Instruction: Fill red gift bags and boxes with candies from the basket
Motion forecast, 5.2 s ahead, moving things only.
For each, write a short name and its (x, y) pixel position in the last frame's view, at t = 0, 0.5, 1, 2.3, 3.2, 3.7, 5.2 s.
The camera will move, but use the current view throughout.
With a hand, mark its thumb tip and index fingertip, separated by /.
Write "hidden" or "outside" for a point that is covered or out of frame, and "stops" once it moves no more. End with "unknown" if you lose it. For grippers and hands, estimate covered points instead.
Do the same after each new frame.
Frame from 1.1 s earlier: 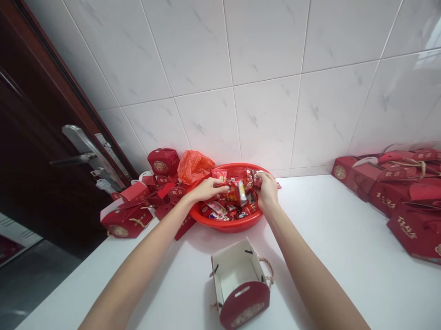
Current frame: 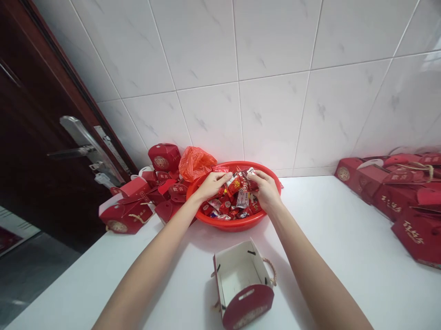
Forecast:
bunch of red patterned candy packets: (251, 178) (241, 180) (232, 173) (252, 174) (249, 175) (250, 175) (247, 179)
left hand: (235, 173)/(225, 184) (239, 181)/(235, 181) (234, 173)/(233, 171) (222, 209)/(221, 209) (236, 223)/(240, 208) (235, 202)/(241, 198) (247, 180)/(236, 179)

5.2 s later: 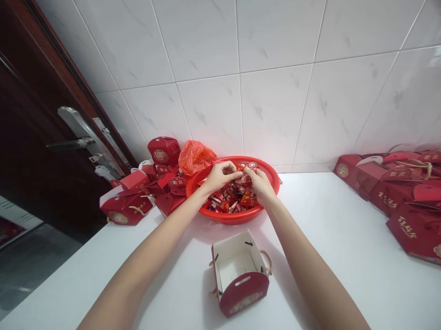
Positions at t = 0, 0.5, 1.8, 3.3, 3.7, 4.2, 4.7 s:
bunch of red patterned candy packets: (247, 173) (250, 171) (250, 170) (243, 171) (231, 196) (230, 227) (234, 251)
left hand: (246, 174)/(235, 173) (242, 175)/(243, 172) (222, 212)/(224, 208) (230, 182)/(230, 175) (215, 228)/(220, 213) (220, 261)/(204, 282) unknown
right hand: (242, 167)/(244, 170) (241, 170)/(245, 168) (243, 169)/(247, 167) (235, 175)/(238, 170) (224, 212)/(223, 194) (237, 239)/(244, 237) (243, 258)/(237, 250)

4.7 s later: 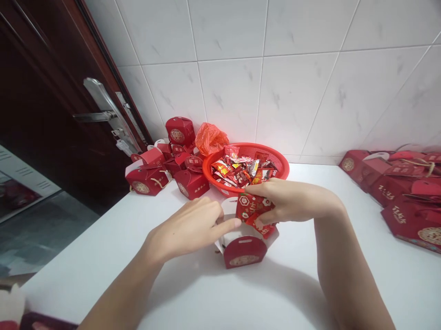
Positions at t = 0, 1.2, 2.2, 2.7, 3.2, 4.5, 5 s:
red gift box with rope handles: hidden (241, 249) (241, 238) (242, 244) (240, 240) (256, 249) (300, 256)
bunch of red patterned candy packets: (254, 212) (240, 220) (241, 236) hidden hidden hidden hidden
right hand: (260, 219)/(256, 212) (242, 218)/(241, 220) (265, 217)/(262, 214) (262, 247)/(253, 231) (263, 240)/(267, 221) (283, 218)/(280, 202) (300, 209)/(305, 193)

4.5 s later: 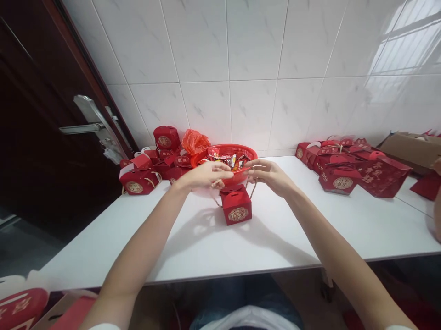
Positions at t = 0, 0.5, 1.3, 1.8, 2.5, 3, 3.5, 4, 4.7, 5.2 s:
red gift box with rope handles: (236, 204) (256, 189) (292, 195) (383, 191) (365, 195) stops
red gift box with folding flaps: (179, 173) (179, 173) (179, 173) (179, 173) (179, 173) (179, 173) (182, 181) (191, 185) (227, 195) (225, 202)
left hand: (236, 176)/(232, 174) (273, 142)/(269, 147) (319, 164)/(310, 162) (246, 175)/(244, 171) (196, 167)/(198, 165) (144, 155)/(140, 154) (186, 171)/(180, 171) (184, 187)/(176, 175) (222, 198)/(219, 188) (213, 190)/(218, 193)
right hand: (247, 173)/(245, 168) (254, 166)/(256, 157) (307, 169)/(306, 160) (390, 162)/(386, 160) (365, 156)/(371, 155) (221, 238)/(220, 229) (206, 293)/(201, 276) (219, 198)/(215, 189) (248, 194)/(241, 196) (236, 198)/(232, 198)

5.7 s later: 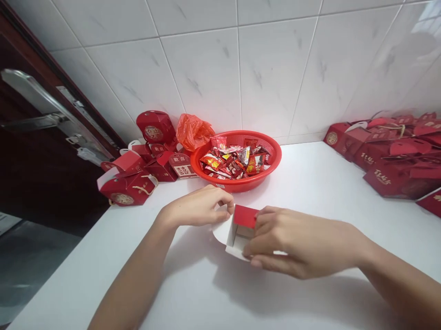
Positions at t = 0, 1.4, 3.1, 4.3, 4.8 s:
red gift box with folding flaps: (245, 235) (261, 233) (265, 216) stops
left hand: (229, 215)/(226, 220) (253, 247)/(242, 204) (222, 179)/(228, 168) (240, 151)/(237, 148) (227, 159)/(228, 149)
right hand: (252, 267)/(266, 273) (275, 272)/(245, 208) (247, 149)/(246, 151) (245, 156)/(243, 158) (246, 153)/(250, 160)

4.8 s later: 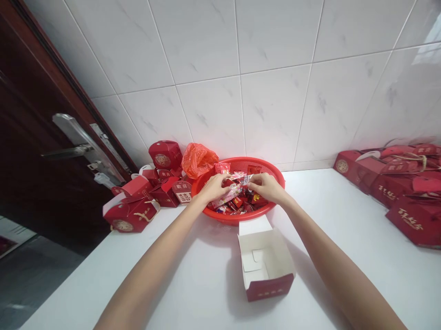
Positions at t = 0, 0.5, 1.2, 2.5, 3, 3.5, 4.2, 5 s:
red snack packet with white label: hidden hidden hidden (248, 190) (250, 193) (248, 180) (246, 182) (244, 185)
left hand: (229, 187)/(232, 177) (237, 214)/(236, 209) (234, 207)/(240, 204) (240, 184)/(240, 172) (236, 214)/(238, 209) (244, 185)/(239, 178) (243, 187)/(241, 176) (236, 174)/(238, 177)
right hand: (248, 184)/(252, 191) (246, 193)/(248, 192) (246, 190)/(248, 192) (245, 192)/(244, 178) (248, 188)/(247, 176) (247, 183)/(246, 172) (247, 176)/(244, 179) (247, 181)/(248, 186)

